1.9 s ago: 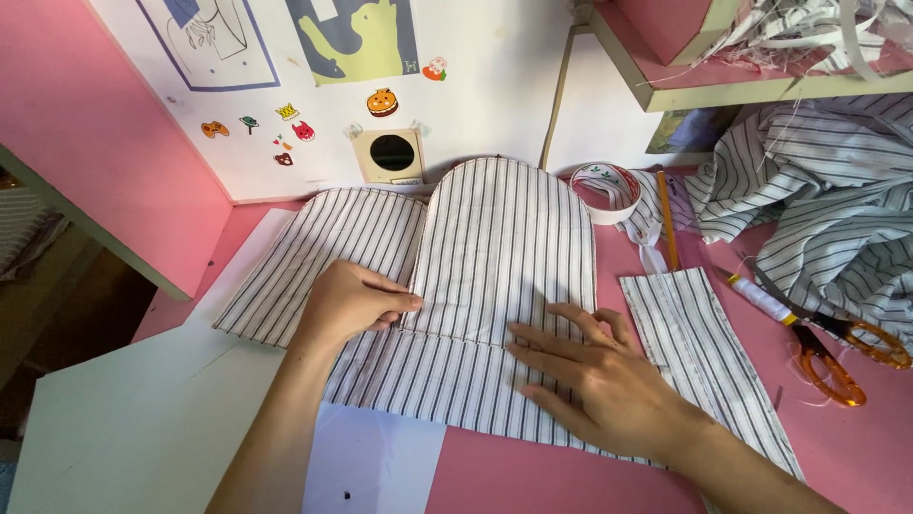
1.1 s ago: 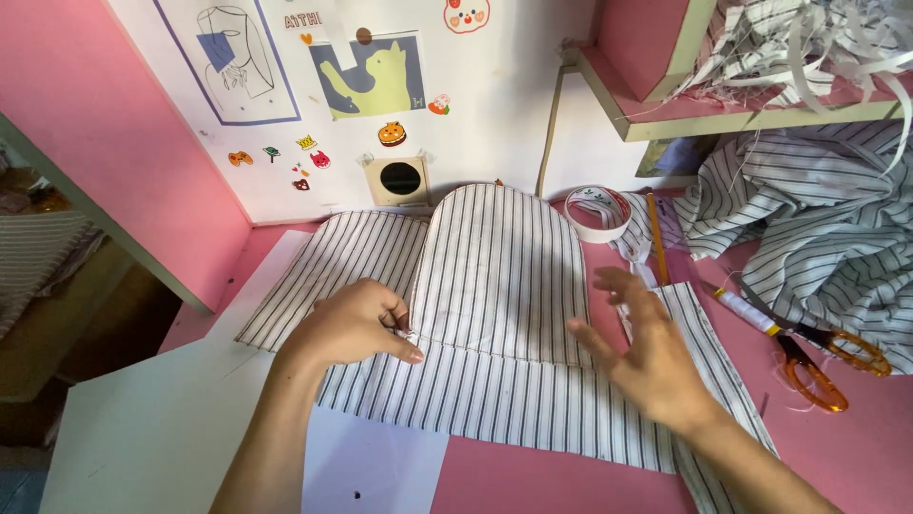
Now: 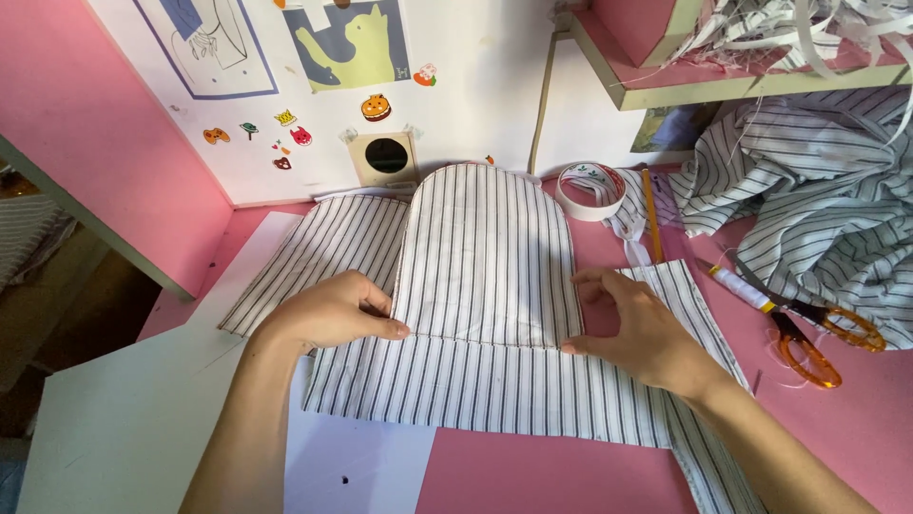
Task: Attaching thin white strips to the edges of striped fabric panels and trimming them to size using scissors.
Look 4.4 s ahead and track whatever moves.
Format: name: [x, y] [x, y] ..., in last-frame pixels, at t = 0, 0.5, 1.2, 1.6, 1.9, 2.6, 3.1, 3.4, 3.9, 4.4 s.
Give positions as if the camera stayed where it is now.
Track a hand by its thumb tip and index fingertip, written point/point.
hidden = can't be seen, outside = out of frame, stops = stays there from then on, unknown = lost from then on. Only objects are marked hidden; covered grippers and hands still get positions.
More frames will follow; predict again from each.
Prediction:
striped arched fabric panel with rectangular band: [482, 314] [486, 301] [484, 282] [484, 286] [493, 310] [536, 339] [508, 295] [543, 302] [597, 335] [615, 325]
left hand: [403, 334]/[395, 337] [412, 311]/[414, 291] [372, 291]/[394, 285] [376, 282]/[387, 299] [379, 271]/[384, 290] [630, 453]/[636, 307] [613, 319]/[663, 293] [610, 285]/[647, 276] [569, 300]/[625, 272] [582, 273]/[650, 262]
right hand: [570, 350]/[574, 287] [569, 374]/[578, 289] [603, 304]/[588, 290] [621, 313]/[609, 286] [641, 301]/[636, 285] [642, 314]/[625, 290] [663, 295]/[643, 276] [671, 281]/[632, 259] [673, 281]/[651, 247] [680, 265]/[663, 234]

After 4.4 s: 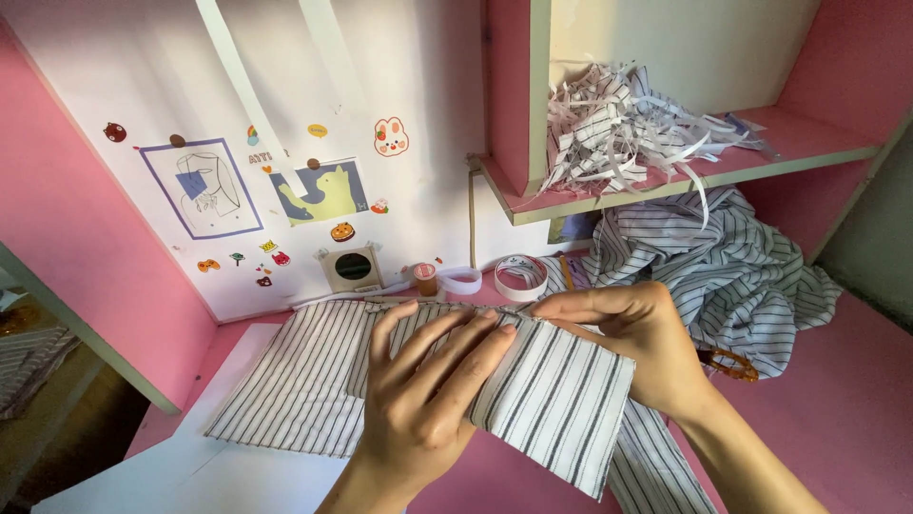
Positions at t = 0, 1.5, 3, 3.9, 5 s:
striped arched fabric panel with rectangular band: [506, 374] [512, 413] [506, 442] [513, 449] [492, 479]
left hand: [474, 342]/[507, 330] [470, 445]/[473, 351] [524, 467]/[497, 369] [506, 481]/[497, 396] [481, 428]/[483, 393]
right hand: [547, 330]/[536, 312] [543, 330]/[531, 334] [507, 399]/[497, 386] [518, 404]/[512, 384] [505, 404]/[511, 412]

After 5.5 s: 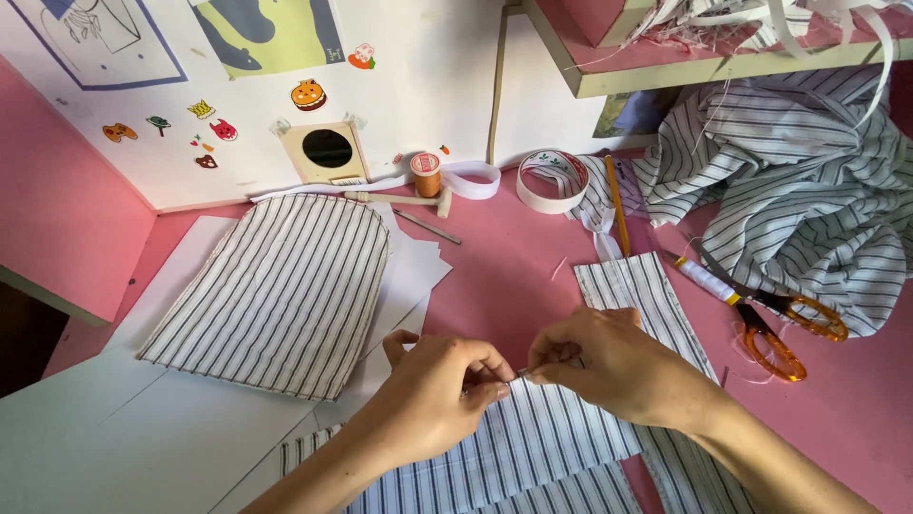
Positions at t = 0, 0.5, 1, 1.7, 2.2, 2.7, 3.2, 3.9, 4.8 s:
striped arched fabric panel with rectangular band: [506, 450] [516, 442] [526, 437] [511, 424] [488, 459] [479, 473] [482, 486] [468, 492] outside
left hand: [507, 387]/[509, 391] [465, 396]/[497, 406] [504, 385]/[493, 405] [502, 362]/[498, 384] [492, 365]/[509, 383] [444, 459]/[453, 414] [426, 423]/[417, 439] [410, 418]/[404, 434] [366, 487]/[373, 474]
right hand: [529, 374]/[537, 384] [552, 378]/[557, 377] [551, 369]/[571, 391] [536, 350]/[531, 291] [516, 386]/[518, 386] [529, 400]/[531, 405] [508, 398]/[522, 404] [451, 423]/[451, 410] [463, 419]/[472, 422]

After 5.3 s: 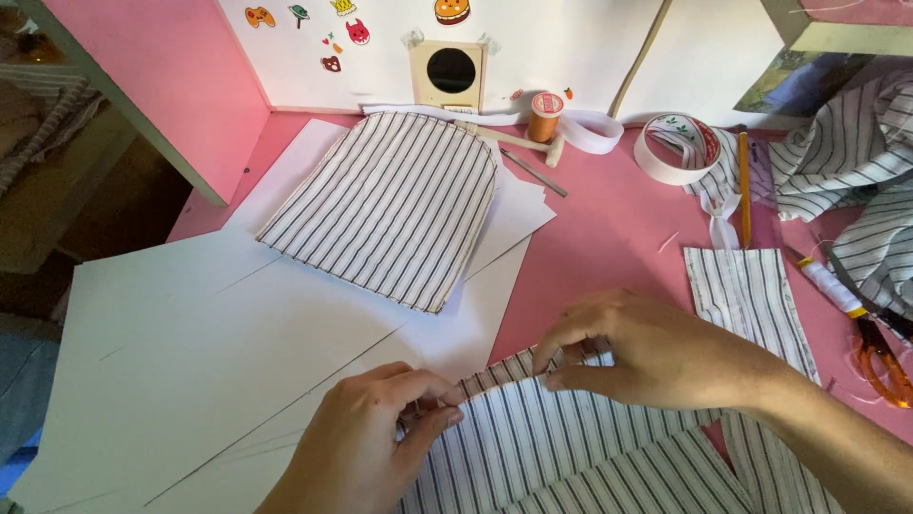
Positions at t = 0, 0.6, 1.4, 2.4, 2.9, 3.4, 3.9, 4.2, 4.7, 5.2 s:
striped arched fabric panel with rectangular band: [549, 450] [533, 435] [528, 428] [519, 432] [509, 432] [489, 417] [483, 415] [487, 416] stops
left hand: [456, 421]/[461, 397] [439, 409]/[437, 410] [442, 395]/[446, 403] [457, 453]/[459, 418] [436, 435]/[431, 383] [407, 420]/[402, 387] [411, 402]/[407, 385] [412, 399]/[411, 389] [415, 404]/[407, 407] [422, 394]/[416, 392]
right hand: [544, 390]/[531, 379] [503, 370]/[521, 382] [514, 358]/[545, 363] [529, 370]/[529, 381] [535, 374]/[539, 384] [480, 345]/[484, 357] [483, 344]/[489, 358] [490, 347]/[497, 364] [501, 354]/[512, 372] [497, 351]/[504, 366]

